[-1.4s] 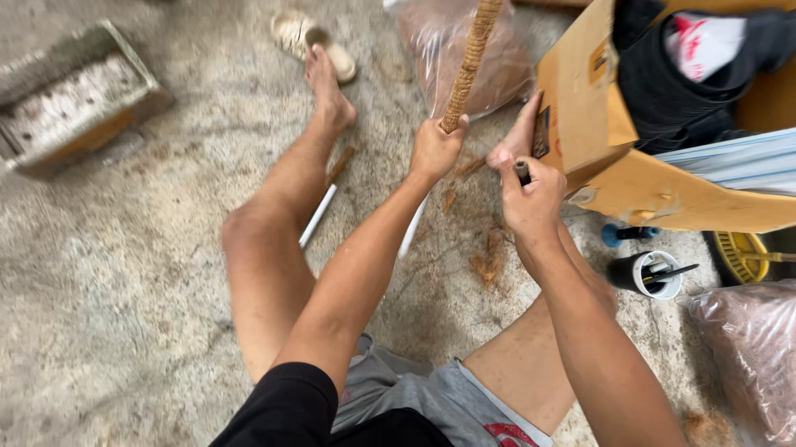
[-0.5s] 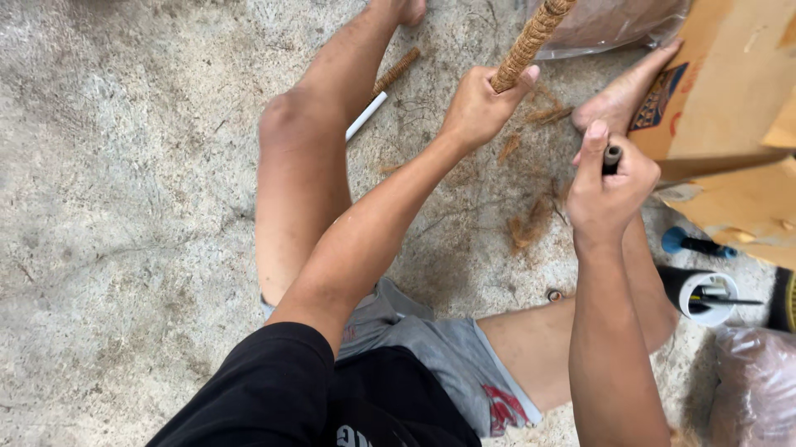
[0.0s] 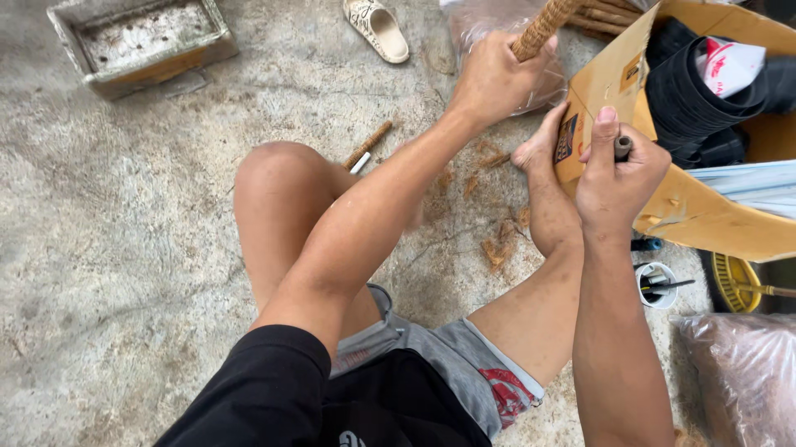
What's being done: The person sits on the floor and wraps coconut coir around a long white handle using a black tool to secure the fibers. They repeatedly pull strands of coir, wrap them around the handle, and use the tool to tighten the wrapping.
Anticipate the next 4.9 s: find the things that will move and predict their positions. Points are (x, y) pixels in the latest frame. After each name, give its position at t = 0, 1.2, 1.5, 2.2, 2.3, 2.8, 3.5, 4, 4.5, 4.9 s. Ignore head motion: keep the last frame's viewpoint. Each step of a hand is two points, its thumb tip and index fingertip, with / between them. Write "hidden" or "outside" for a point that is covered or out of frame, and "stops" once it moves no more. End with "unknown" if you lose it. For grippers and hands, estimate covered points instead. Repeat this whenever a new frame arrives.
long white pole wrapped in coconut coir: (530, 42) (508, 86) (552, 73) (598, 176) (600, 182) (568, 130) (548, 103) (557, 85) (589, 153) (585, 168)
black tubular thread-winding tool: (622, 148) (573, 115) (541, 122) (670, 111) (670, 122) (633, 124) (593, 126) (542, 132) (600, 129) (646, 127)
left hand: (553, 44)/(530, 70) (516, 87)/(509, 110) (543, 81)/(536, 87) (574, 145)/(564, 144) (580, 148)/(571, 146) (559, 133)/(562, 139) (561, 105)/(546, 127) (553, 90)/(543, 94) (560, 128)/(554, 129) (583, 137)/(573, 138)
right hand: (602, 111)/(588, 159) (551, 97)/(567, 127) (528, 106)/(543, 119) (628, 123)/(665, 129) (630, 130)/(659, 138) (594, 120)/(593, 151) (585, 106)/(573, 125) (538, 127)/(541, 123) (602, 119)/(601, 115) (609, 136)/(621, 144)

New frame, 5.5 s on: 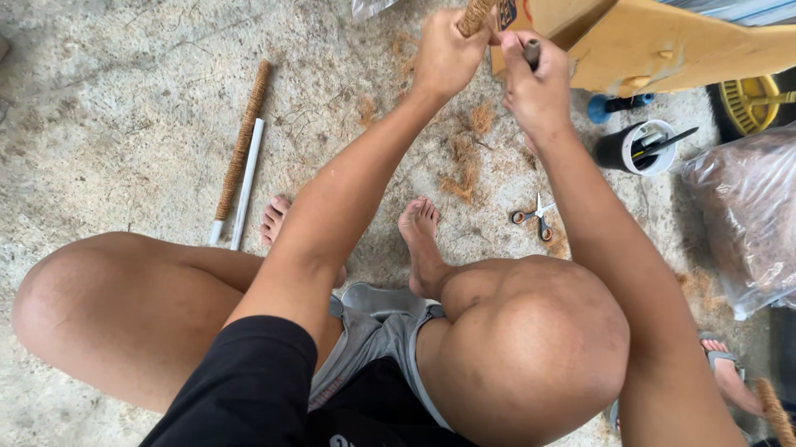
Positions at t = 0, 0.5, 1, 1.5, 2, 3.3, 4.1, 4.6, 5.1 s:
long white pole wrapped in coconut coir: (474, 20) (476, 15) (517, 41) (532, 45) (546, 33) hidden (515, 37) (541, 129) (514, 158)
black tubular thread-winding tool: (532, 53) (501, 54) (549, 72) (559, 75) (568, 69) (570, 47) (481, 123) (543, 53) (549, 93)
left hand: (493, 22)/(497, 30) (491, 11)/(485, 18) (510, 79)/(520, 20) (530, 62)/(544, 25) (540, 70)/(552, 29) (486, 44)/(484, 62) (509, 45)/(499, 52) (511, 102)/(492, 111) (506, 117)/(482, 120)
right hand: (509, 34)/(493, 41) (465, 36)/(490, 20) (506, 49)/(520, 65) (519, 47)/(528, 58) (525, 53)/(540, 61) (543, 31)/(543, 73) (474, 116)/(491, 117) (510, 76)/(561, 75) (507, 102)/(520, 111)

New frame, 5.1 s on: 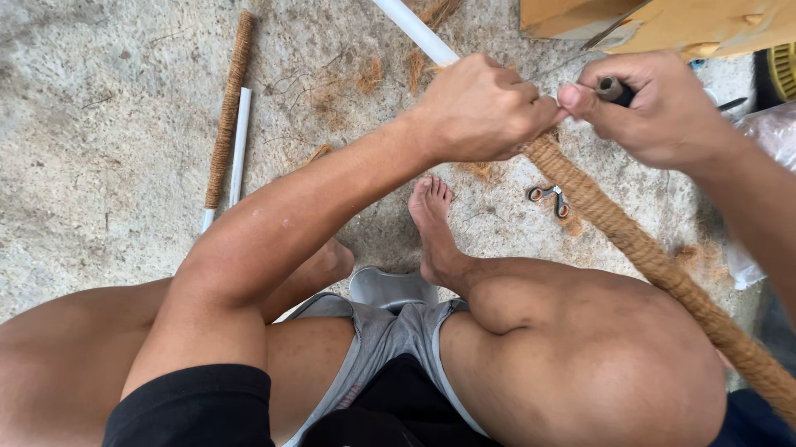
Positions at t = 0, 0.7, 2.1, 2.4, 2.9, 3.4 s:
long white pole wrapped in coconut coir: (557, 166) (542, 45) (540, 62) (541, 57) (537, 64) (542, 65)
black tubular thread-winding tool: (613, 91) (579, 96) (583, 91) (580, 90) (569, 101) (564, 101)
left hand: (554, 115)/(521, 114) (543, 65)/(530, 68) (538, 90)/(525, 55) (531, 81)/(531, 46) (520, 85)/(528, 44) (518, 88)/(530, 44)
right hand: (560, 98)/(569, 106) (536, 73)/(543, 67) (550, 66)/(545, 86) (552, 66)/(543, 95) (543, 74)/(535, 108) (539, 74)/(524, 100)

